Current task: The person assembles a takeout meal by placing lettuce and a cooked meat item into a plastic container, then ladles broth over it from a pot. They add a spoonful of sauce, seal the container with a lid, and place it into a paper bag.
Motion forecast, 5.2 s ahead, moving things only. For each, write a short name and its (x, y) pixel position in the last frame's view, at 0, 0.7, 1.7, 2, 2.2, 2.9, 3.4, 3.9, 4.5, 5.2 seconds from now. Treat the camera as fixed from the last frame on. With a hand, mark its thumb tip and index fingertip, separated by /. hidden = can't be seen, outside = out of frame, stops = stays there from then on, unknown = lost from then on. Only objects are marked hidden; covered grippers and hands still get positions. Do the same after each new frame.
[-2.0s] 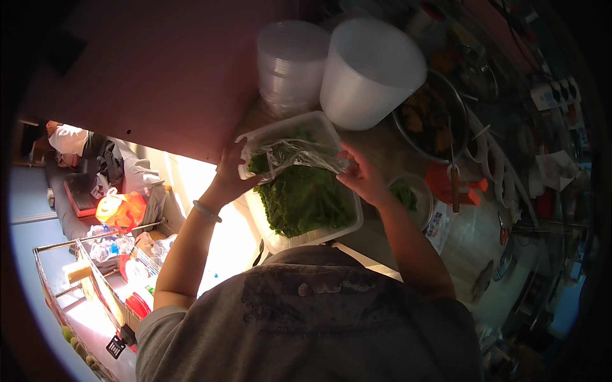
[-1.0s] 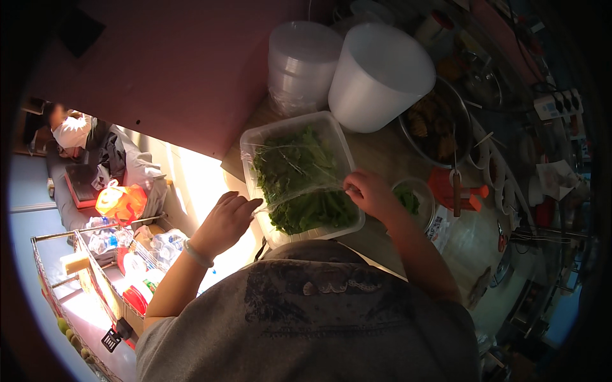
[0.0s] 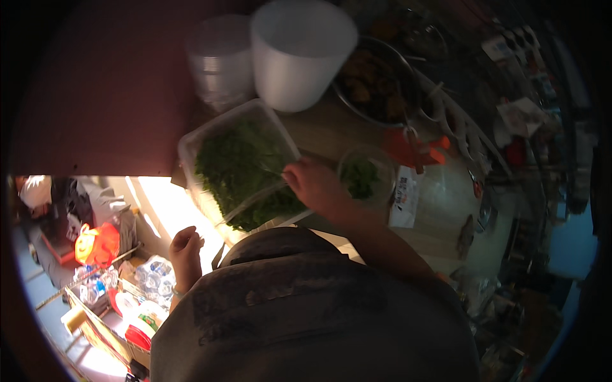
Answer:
clear plastic wrap: (241, 164) (243, 167) (242, 172) (245, 171) (245, 172) (247, 182) (219, 145) (209, 130) stops
left hand: (195, 234)/(192, 224) (194, 242)/(194, 235) (209, 257)/(210, 254) (212, 255)/(211, 251) (211, 254)/(209, 251) (208, 235)/(212, 229) (159, 165)/(164, 163) (228, 203)/(228, 197) (242, 196)/(238, 178) (240, 186)/(252, 175)
right hand: (285, 180)/(290, 171) (294, 179)/(293, 170) (310, 203)/(309, 198) (316, 217)/(313, 213) (315, 213)/(315, 212) (315, 204)/(315, 198) (276, 119)/(271, 112) (273, 179)/(273, 163) (278, 186)/(274, 177) (244, 215)/(236, 197)

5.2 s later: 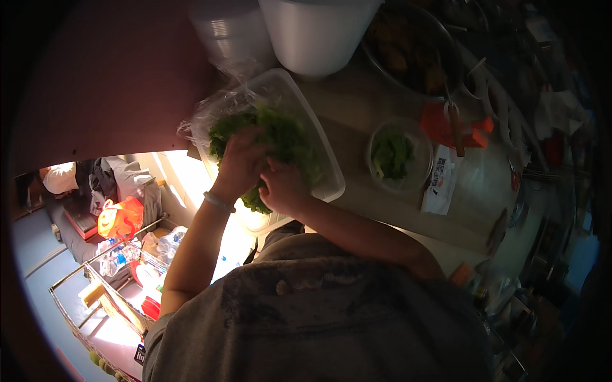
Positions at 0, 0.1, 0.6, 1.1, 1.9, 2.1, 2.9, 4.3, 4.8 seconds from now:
clear plastic wrap: (224, 99) (224, 99) (224, 99) (224, 99) (224, 99) (224, 99) hidden (213, 100) (210, 116)
small lettuce leaf: hidden hidden (301, 153) (313, 152) (386, 153) (395, 147) (395, 147) hidden hidden
broad pale lettuce leaf: hidden hidden hidden hidden (299, 167) (297, 164) (391, 167) (390, 154) (390, 154)
left hand: (257, 159)/(270, 147) (264, 159)/(274, 150) (251, 162)/(260, 156) (271, 164)/(262, 148) (281, 167)/(286, 164) (275, 166)/(278, 165) (376, 148)/(377, 133) (194, 123)/(197, 122) (167, 152)/(165, 142)
right hand: (262, 190)/(254, 171) (258, 194)/(248, 179) (306, 173)/(300, 160) (321, 149)/(317, 148) (382, 167)/(387, 156) (361, 179)/(363, 173) (440, 175)/(443, 165) (243, 85)/(244, 70) (284, 99)/(281, 80)

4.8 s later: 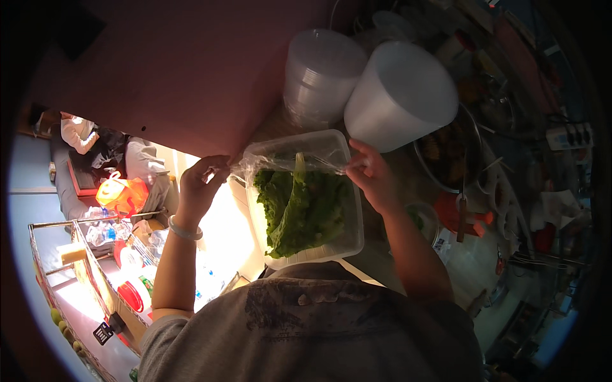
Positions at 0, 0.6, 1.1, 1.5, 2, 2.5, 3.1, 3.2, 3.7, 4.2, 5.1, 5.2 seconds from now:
clear plastic wrap: (292, 162) (299, 168) (298, 164) (296, 166) (300, 187) (302, 185) (295, 183) (295, 176) (298, 178) (302, 184) stops
left hand: (226, 170)/(227, 159) (258, 181)/(273, 181) (276, 193)/(279, 179) (265, 181)/(268, 181) (249, 253)/(256, 257) (254, 249)/(258, 244) (264, 214)/(265, 211) (264, 213)/(262, 204) (261, 218)/(266, 220) (255, 230)/(255, 225) (250, 231)/(267, 232) (248, 230)/(265, 235)
right hand: (348, 167)/(350, 150) (360, 186)/(361, 193) (341, 193)/(348, 191) (340, 198)/(335, 183) (357, 223)/(355, 220) (352, 219)/(346, 214) (345, 210)/(345, 224) (343, 208)/(343, 216) (352, 221)/(348, 218) (356, 219)/(348, 222) (362, 233)/(359, 235) (363, 233)/(360, 236)

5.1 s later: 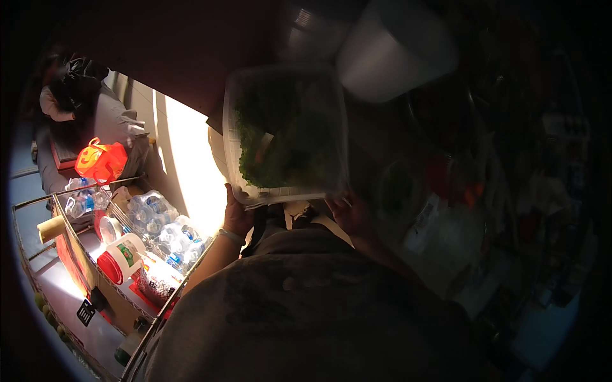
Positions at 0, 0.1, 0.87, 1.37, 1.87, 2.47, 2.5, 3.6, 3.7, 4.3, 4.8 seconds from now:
clear plastic wrap: (286, 134) (286, 134) (280, 129) (280, 127) (282, 139) (298, 123) stops
rectangular plastic bin of lettuce: (286, 136) (286, 136) (281, 131) (280, 129) (282, 141) (291, 123) stops
round clear takeout container: (400, 191) (400, 191) (400, 191) (400, 191) (400, 191) (400, 191) (403, 189) (486, 264) stops
broad pale lettuce leaf: (395, 190) (395, 190) (395, 190) (395, 190) (395, 190) (395, 190) (394, 192) (479, 267) (480, 268) (486, 275) (471, 260)
gray striped cloth: (459, 280) (459, 280) (459, 280) (459, 280) (459, 280) (459, 280) (459, 280) (452, 276) (466, 259) (463, 263) (463, 263)
left hand: (229, 183)/(248, 185) (227, 183)/(245, 188) (214, 152)/(219, 152) (236, 133)/(228, 137) (247, 175)/(240, 172) (339, 197)/(341, 195) (348, 190)/(349, 190) (474, 267)/(475, 263) (475, 270)/(475, 264) (481, 280)/(486, 275) (470, 262)/(471, 259)
right hand: (349, 189)/(347, 191) (351, 189)/(348, 190) (342, 156)/(333, 158) (332, 153)/(338, 146) (339, 129)/(343, 116) (384, 285)/(384, 280) (387, 292)/(386, 287) (444, 284)/(446, 278) (443, 288)/(444, 284) (460, 299)/(460, 296) (443, 312)/(442, 309)

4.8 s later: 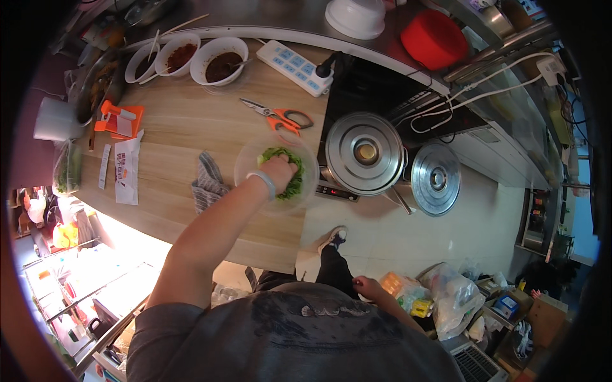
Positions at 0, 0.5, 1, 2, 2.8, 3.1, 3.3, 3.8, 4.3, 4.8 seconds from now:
steel pot lid with brass knob: (365, 153) (365, 153) (357, 154) (433, 176) stops
long steel ladle: (403, 202) (404, 195) (405, 195) (390, 192) (398, 187) (392, 182) (387, 178) (391, 180) (387, 177) (396, 180)
brown braised meat: hidden hidden hidden hidden (360, 162) (360, 162) (360, 162) (359, 171) (358, 181) (358, 179)
left hand: (281, 181)/(289, 174) (358, 193)/(363, 180) (363, 153)/(362, 149) (437, 181)/(440, 175) (300, 238)/(306, 230) (296, 242)/(302, 234) stops
right hand: (353, 285)/(354, 279) (395, 212)/(403, 199) (397, 210)/(402, 200) (411, 261)/(409, 255) (403, 216)/(403, 198) (404, 212)/(400, 195) (399, 202)/(395, 188) (401, 189)/(397, 185) (394, 183)/(396, 186) (415, 190)/(404, 185)

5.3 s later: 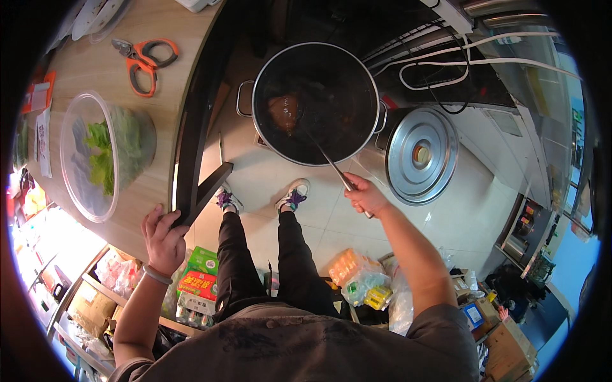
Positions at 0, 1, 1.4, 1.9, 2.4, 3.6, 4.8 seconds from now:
round clear takeout container: (106, 155) (106, 155) (106, 155) (191, 127) (271, 118) (273, 116) (82, 126)
broad pale lettuce leaf: (100, 160) (100, 160) (100, 160) (181, 149) (261, 127) (255, 93) hidden
long steel ladle: (330, 162) (340, 182) (338, 179) (348, 177) (359, 170) (330, 228) hidden
brown braised meat: (284, 112) (310, 106) (313, 105) (321, 103) (333, 101) (252, 131) (72, 144)
left hand: (176, 233)/(183, 230) (182, 230)/(184, 225) (75, 210)/(82, 182) (159, 186)/(149, 147) (248, 141)/(244, 122) (246, 148)/(237, 119) (89, 167)/(86, 152)
right hand: (346, 194)/(342, 175) (349, 223)/(352, 198) (346, 229)/(349, 203) (355, 229)/(359, 203) (364, 220)/(368, 195) (387, 303)/(377, 260) unknown

